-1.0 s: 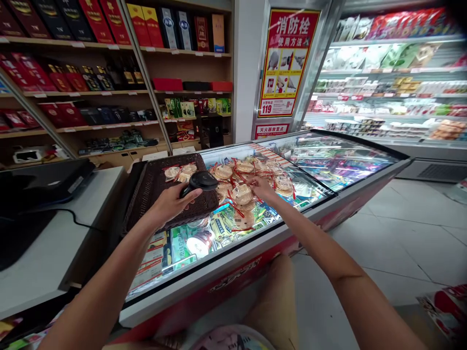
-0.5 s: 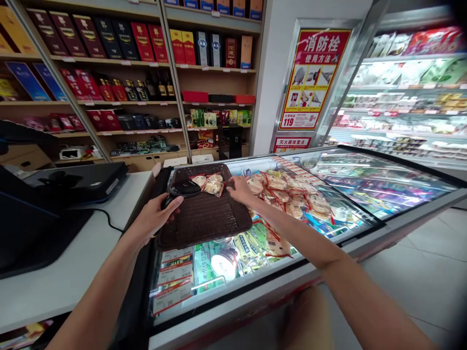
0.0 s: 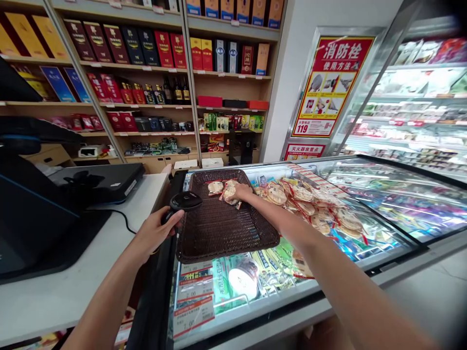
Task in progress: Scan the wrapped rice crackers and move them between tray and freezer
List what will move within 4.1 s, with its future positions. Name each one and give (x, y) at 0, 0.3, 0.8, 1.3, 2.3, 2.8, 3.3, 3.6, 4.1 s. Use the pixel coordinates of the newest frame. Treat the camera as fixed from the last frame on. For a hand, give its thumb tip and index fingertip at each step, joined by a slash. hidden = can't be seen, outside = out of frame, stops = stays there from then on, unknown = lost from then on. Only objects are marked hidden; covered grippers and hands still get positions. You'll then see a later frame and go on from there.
black handheld barcode scanner: (184, 202) (208, 203) (285, 212) (310, 226) (213, 204) (187, 207) (204, 207) (240, 213) (276, 220)
wrapped rice cracker pack: (231, 193) (238, 197) (294, 207) (316, 227) hidden hidden hidden hidden hidden
wrapped rice cracker pack: (215, 188) (215, 188) (215, 188) (215, 188) (215, 188) (212, 186) (224, 209) (265, 218) (294, 223)
left hand: (186, 211)/(181, 221) (212, 215)/(205, 222) (295, 226)/(271, 226) (317, 248)/(293, 224) (215, 214)/(205, 218) (188, 215)/(180, 222) (209, 220)/(198, 223) (245, 231)/(226, 230) (284, 238)/(258, 239)
right hand: (226, 201)/(234, 188) (240, 194)/(244, 196) (299, 204)/(301, 204) (315, 213)/(320, 220) (257, 195)/(257, 190) (210, 193)/(218, 181) (228, 210)/(227, 192) (271, 207)/(272, 198) (306, 215)/(304, 206)

